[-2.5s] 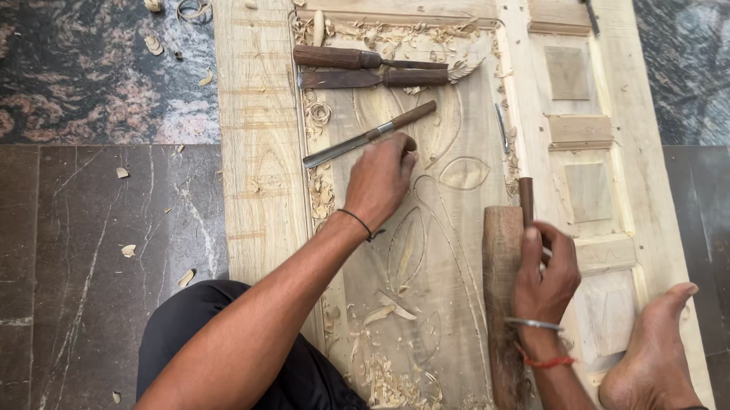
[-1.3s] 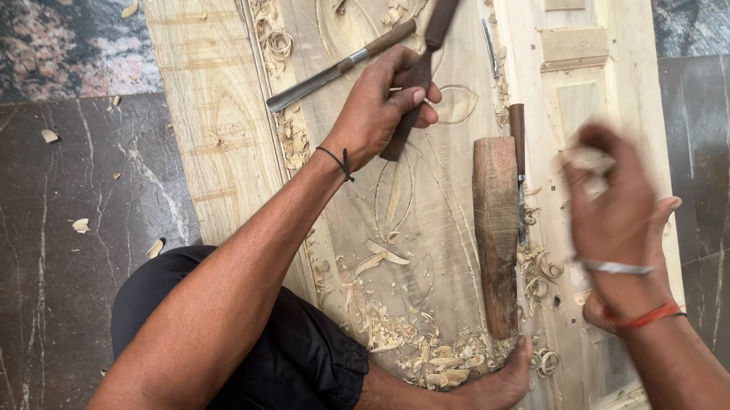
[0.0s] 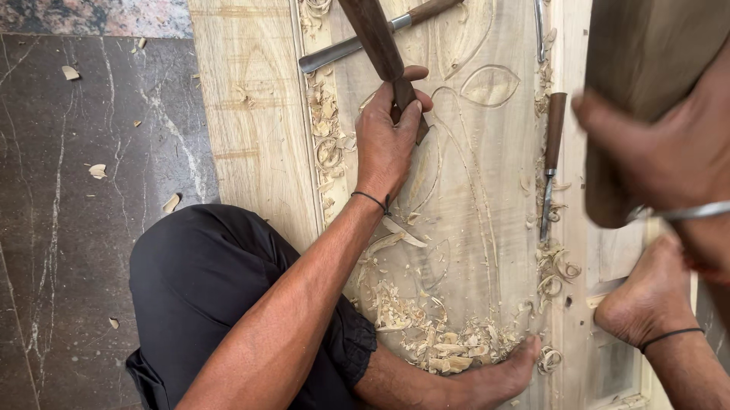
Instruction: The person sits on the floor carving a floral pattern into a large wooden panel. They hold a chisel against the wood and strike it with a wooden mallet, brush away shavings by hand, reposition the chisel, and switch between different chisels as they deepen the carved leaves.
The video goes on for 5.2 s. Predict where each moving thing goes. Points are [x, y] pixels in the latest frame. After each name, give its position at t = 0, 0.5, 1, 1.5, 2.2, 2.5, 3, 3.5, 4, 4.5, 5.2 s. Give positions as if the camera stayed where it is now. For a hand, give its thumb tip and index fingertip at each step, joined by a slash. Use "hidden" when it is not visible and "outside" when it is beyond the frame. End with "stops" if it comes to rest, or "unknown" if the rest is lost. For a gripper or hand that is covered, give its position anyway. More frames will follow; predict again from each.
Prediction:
wide flat chisel with dark wooden handle: [390, 68] [397, 69] [398, 69] [398, 71] [399, 70] [409, 69] [403, 68] [398, 68] [389, 69] stops
left hand: [416, 108]/[423, 78] [421, 104]/[428, 90] [422, 104]/[426, 93] [422, 105]/[427, 96] [423, 101]/[427, 89] [428, 102]/[431, 91] [420, 99]/[425, 86] [417, 102]/[423, 89] [415, 106]/[416, 98] [418, 112]/[418, 108] [411, 113]/[413, 105]
right hand: [581, 119]/[652, 55] [705, 223]/[633, 224] [703, 218]/[616, 215] [703, 220]/[624, 221] [699, 223]/[633, 223] [704, 223]/[627, 222] [703, 219]/[632, 219] [706, 222]/[631, 225] [708, 221]/[635, 226] [707, 220]/[623, 219] [711, 218]/[625, 217]

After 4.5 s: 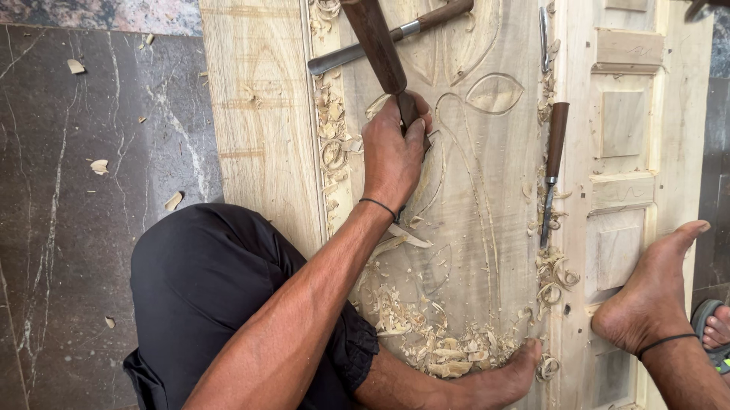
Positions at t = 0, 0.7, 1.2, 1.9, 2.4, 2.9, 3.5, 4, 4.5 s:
wide flat chisel with dark wooden handle: [390, 77] [393, 76] [385, 82] [383, 89] [379, 91] [387, 101] [381, 99] [370, 105] [372, 121]
left hand: [422, 118]/[423, 114] [416, 118]/[419, 110] [415, 124]/[417, 119] [411, 127]/[414, 121] [408, 130]/[412, 126] [412, 134]/[416, 129] [404, 137]/[410, 133] [398, 140]/[406, 137] [400, 146]/[408, 143]

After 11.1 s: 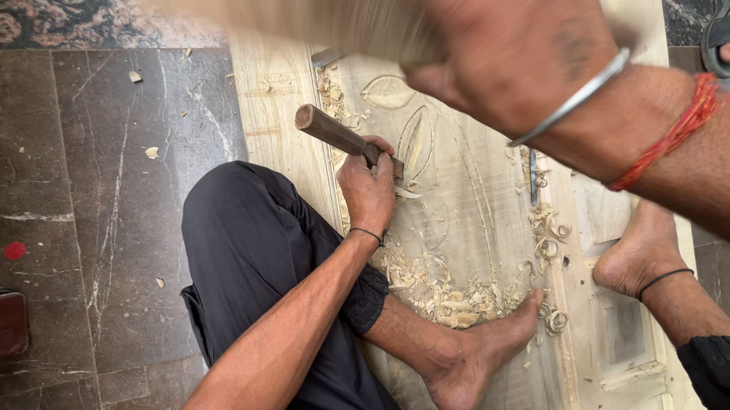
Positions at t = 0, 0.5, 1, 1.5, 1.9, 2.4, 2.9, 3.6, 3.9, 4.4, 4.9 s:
wide flat chisel with dark wooden handle: [354, 145] [360, 142] [358, 151] [355, 160] [319, 98] [510, 29] [514, 96] [521, 105] [518, 100] stops
wooden block mallet: hidden [446, 44] [445, 53] [443, 63] [536, 146] [506, 262] [506, 261] [664, 147] [665, 171] [640, 205] [650, 173]
left hand: [382, 155]/[387, 151] [385, 153]/[389, 151] [386, 160]/[391, 157] [385, 164]/[387, 160] [370, 102]/[366, 86] [509, 49]/[507, 60] [506, 106]/[484, 123] [514, 114]/[487, 126] [508, 111]/[483, 126] [508, 103]/[483, 120] [508, 104]/[485, 121]

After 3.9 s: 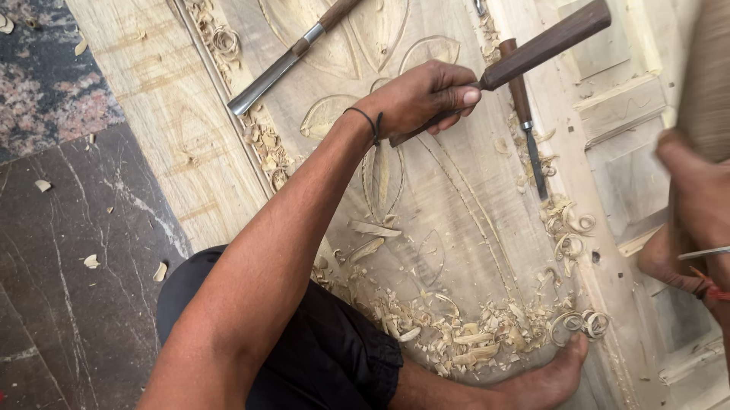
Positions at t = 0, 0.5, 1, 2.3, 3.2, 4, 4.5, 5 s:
wide flat chisel with dark wooden handle: [493, 77] [494, 74] [495, 72] [490, 63] [494, 74] [501, 97] [508, 103] [509, 110]
wooden block mallet: [705, 125] [676, 174] [684, 135] [684, 120] [697, 124] [675, 141] [691, 164] [721, 161]
left hand: [484, 96]/[458, 118] [481, 88]/[456, 112] [481, 87]/[459, 111] [478, 82]/[453, 108] [484, 90]/[461, 117] [492, 107]/[460, 131] [498, 119]/[465, 140] [498, 122]/[471, 142]
right hand: [656, 139]/[683, 132] [668, 127]/[652, 139] [643, 137]/[637, 150] [636, 126]/[647, 125] [640, 145]/[682, 124] [646, 160]/[714, 106] [641, 170]/[674, 156] [666, 171]/[688, 172]

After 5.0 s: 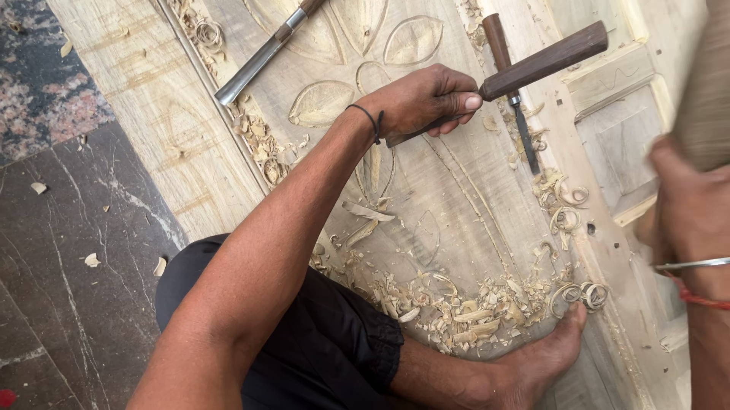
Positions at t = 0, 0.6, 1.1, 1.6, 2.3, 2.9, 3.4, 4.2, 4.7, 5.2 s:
wide flat chisel with dark wooden handle: [494, 88] [494, 89] [503, 102] [505, 105] [505, 100] [504, 137] [498, 145] [501, 153] [498, 163] [491, 171]
wooden block mallet: [705, 125] [699, 138] [676, 166] [675, 158] [696, 190] [692, 261] [666, 239] [670, 271] [676, 286] [666, 273]
left hand: [483, 101]/[458, 123] [490, 99]/[461, 122] [494, 116]/[468, 134] [493, 117]/[468, 136] [490, 119]/[464, 138] [492, 148]/[465, 161] [491, 155]/[462, 166] [491, 171]/[466, 177] [487, 179]/[462, 185] [485, 184]/[459, 188]
right hand: [651, 139]/[674, 139] [643, 157]/[677, 147] [630, 177]/[672, 155] [641, 177]/[692, 157] [637, 201]/[702, 177] [656, 228]/[665, 225] [601, 246]/[703, 167] [618, 285]/[726, 245] [597, 277]/[683, 219] [614, 283]/[711, 235]

